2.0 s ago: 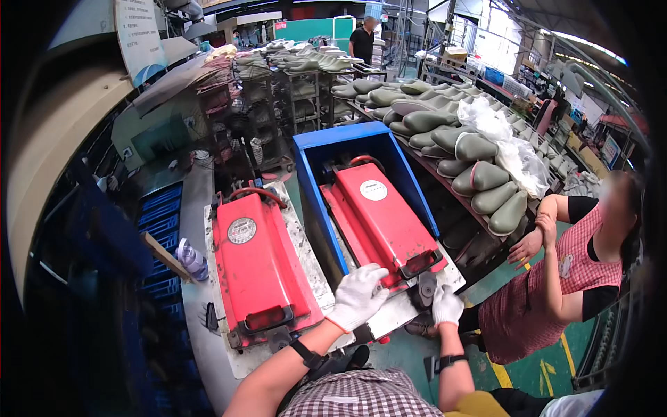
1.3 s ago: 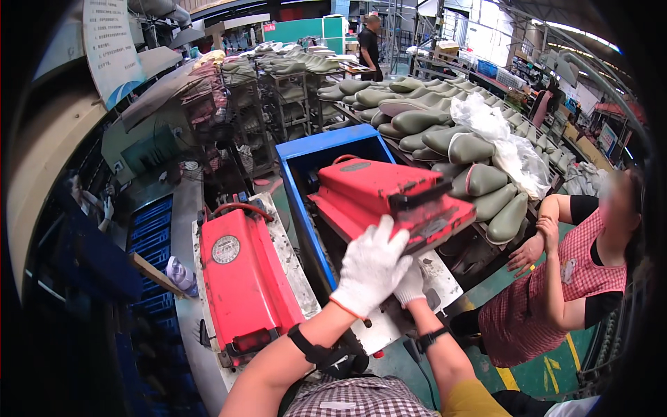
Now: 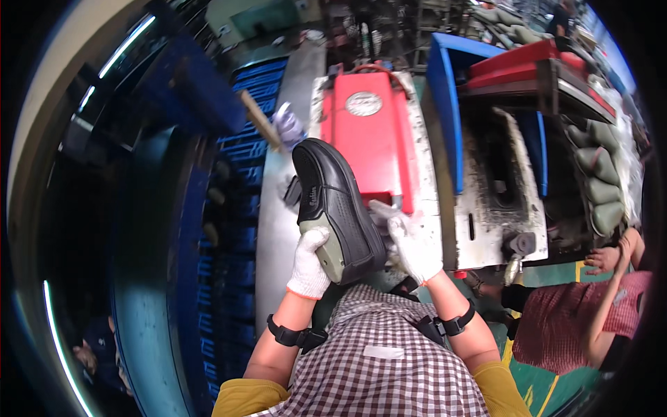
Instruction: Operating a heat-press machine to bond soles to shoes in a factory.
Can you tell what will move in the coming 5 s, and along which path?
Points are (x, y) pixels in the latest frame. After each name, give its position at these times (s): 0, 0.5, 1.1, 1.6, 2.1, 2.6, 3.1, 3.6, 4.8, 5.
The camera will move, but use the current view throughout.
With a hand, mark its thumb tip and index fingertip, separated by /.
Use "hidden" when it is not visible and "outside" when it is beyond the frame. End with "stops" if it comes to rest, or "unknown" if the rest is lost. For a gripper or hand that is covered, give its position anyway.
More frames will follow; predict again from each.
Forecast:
black shoe on green last: (336, 211) (250, 278) (218, 261) hidden hidden hidden hidden hidden hidden hidden
left hand: (321, 232)/(332, 210) (245, 277)/(247, 276) (227, 266)/(210, 273) (331, 223)/(326, 210) (400, 220)/(382, 215) stops
right hand: (387, 221)/(373, 205) (383, 253)/(380, 237) (386, 253)/(382, 238) (376, 253)/(377, 238) (383, 257)/(395, 248) (383, 258)/(390, 249) stops

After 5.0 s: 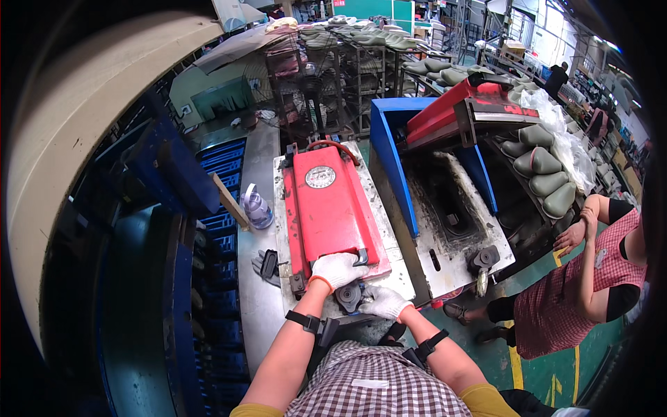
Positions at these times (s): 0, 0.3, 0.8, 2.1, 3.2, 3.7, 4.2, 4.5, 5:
red press lid with white label: (465, 108) (465, 108) (465, 108) (465, 108) (465, 108) (465, 108) (465, 108) (468, 110) (479, 143)
black shoe on green last: hidden hidden hidden (224, 394) (245, 358) (412, 230) (444, 189) (447, 190) (455, 209)
press latch with brass handle: (352, 296) (352, 296) (352, 295) (370, 286) (356, 292) (388, 289) stops
left hand: (367, 272)/(352, 268) (367, 271)/(352, 268) (367, 271)/(353, 269) (229, 394)/(220, 407) (242, 373)/(247, 362) (385, 264)/(374, 238) (440, 142)/(412, 113) (472, 85)/(459, 66) (494, 102)/(485, 95)
right hand: (360, 310)/(363, 297) (361, 310)/(364, 298) (361, 309)/(364, 297) (382, 301)/(382, 294) (363, 305)/(368, 297) (428, 264)/(431, 234) (448, 215)/(452, 194) (449, 218)/(452, 196) (482, 217)/(489, 209)

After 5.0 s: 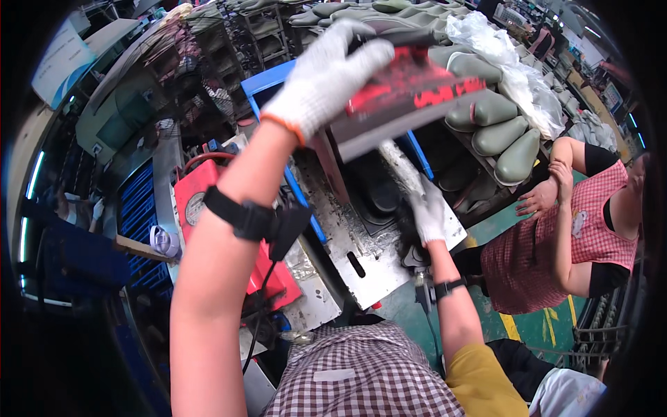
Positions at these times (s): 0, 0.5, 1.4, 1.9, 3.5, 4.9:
red press lid with white label: (396, 94) (365, 161) stops
red press lid with silver label: (203, 198) (203, 198) (203, 198) (203, 198) (212, 278) (213, 278)
press latch with brass handle: (417, 263) (421, 267) (427, 253) stops
press latch with brass handle: (290, 336) hidden hidden (275, 332) (268, 334) (270, 328)
left hand: (383, 50)/(369, 40) (394, 244)/(404, 223) (291, 302)/(289, 292) (258, 305)/(249, 298) (275, 298)/(261, 294) (274, 298)/(261, 293)
right hand: (412, 192)/(422, 177) (429, 280)/(415, 286) (374, 286)/(373, 292) (290, 327)/(292, 321) (283, 327)/(287, 322) (282, 325)/(286, 322)

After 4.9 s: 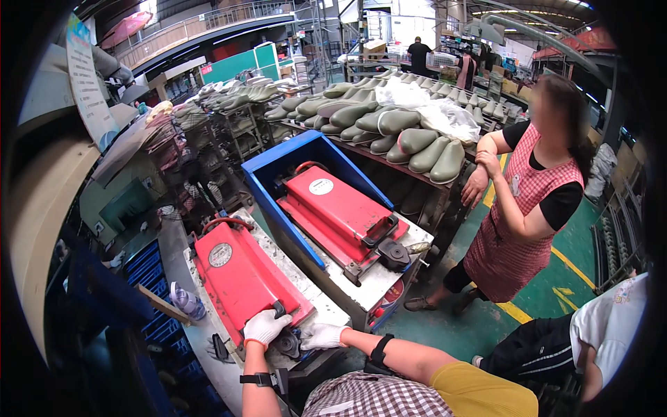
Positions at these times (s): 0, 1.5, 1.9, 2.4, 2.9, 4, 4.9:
red press lid with silver label: (245, 281) (245, 281) (248, 276) (246, 279) (246, 281) (245, 281) (197, 235)
press latch with brass handle: (292, 342) (291, 342) (290, 341) (290, 343) (304, 341) (294, 355) (290, 358)
left hand: (291, 318)/(278, 322) (291, 318)/(278, 321) (288, 318)/(275, 321) (290, 317)/(277, 320) (291, 317)/(278, 319) (290, 315)/(278, 320) (213, 281)/(188, 249)
right hand: (302, 347)/(304, 347) (300, 347)/(304, 347) (298, 346)/(303, 346) (300, 346)/(307, 347) (355, 268)/(364, 257) (293, 393)/(307, 392) (252, 315)/(248, 286)

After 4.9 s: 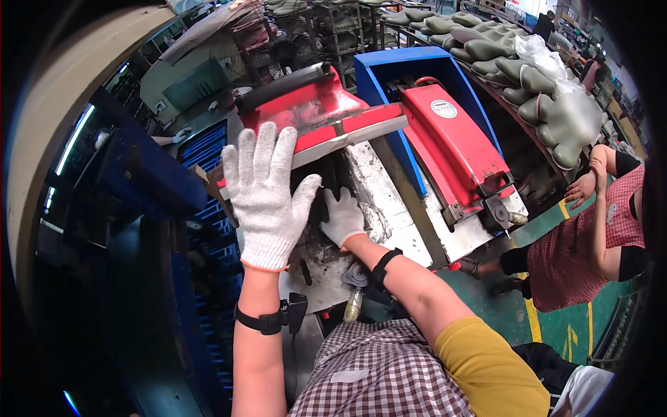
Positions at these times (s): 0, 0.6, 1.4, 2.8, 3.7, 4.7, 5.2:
red press lid with silver label: (307, 115) (315, 140) stops
black shoe on green last: (331, 188) (412, 223) (395, 242) (402, 261) (263, 313) (253, 347) (218, 328)
left hand: (310, 180)/(289, 131) (326, 271)/(313, 247) (388, 285)/(387, 253) (387, 314)/(365, 259) (255, 316)/(249, 311) (246, 343)/(249, 344) (231, 325)/(214, 330)
right hand: (323, 224)/(330, 190) (448, 247)/(426, 233) (432, 295)/(416, 255) (436, 245)/(413, 236) (345, 276)/(349, 261) (359, 272)/(356, 256) (363, 271)/(358, 256)

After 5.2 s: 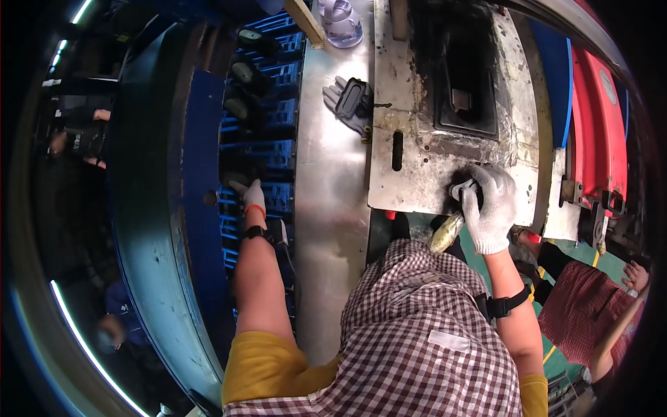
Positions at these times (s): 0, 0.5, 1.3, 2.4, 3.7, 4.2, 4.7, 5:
red press lid with silver label: hidden hidden hidden hidden (569, 65) (497, 60) (508, 68) (533, 71)
black shoe on green last: (240, 179) (239, 162) hidden hidden hidden hidden hidden hidden
black shoe on green last: hidden hidden (242, 270) (433, 137) hidden hidden hidden hidden
press latch with brass handle: (454, 219) (454, 219) (454, 219) (454, 219) (454, 219) (466, 216) (503, 217) (512, 223)
left hand: (256, 179)/(233, 181) (262, 163)/(240, 162) (223, 270)/(233, 262) (403, 216)/(402, 170) (588, 88)/(561, 81) (499, 167)/(481, 152) (500, 160)/(482, 146) (537, 162)/(542, 154)
right hand: (469, 190)/(476, 169) (475, 189)/(478, 167) (484, 183)/(487, 164) (463, 196)/(463, 135) (497, 194)/(496, 188) (434, 232)/(412, 220) (518, 220)/(505, 209) (597, 224)/(597, 222)

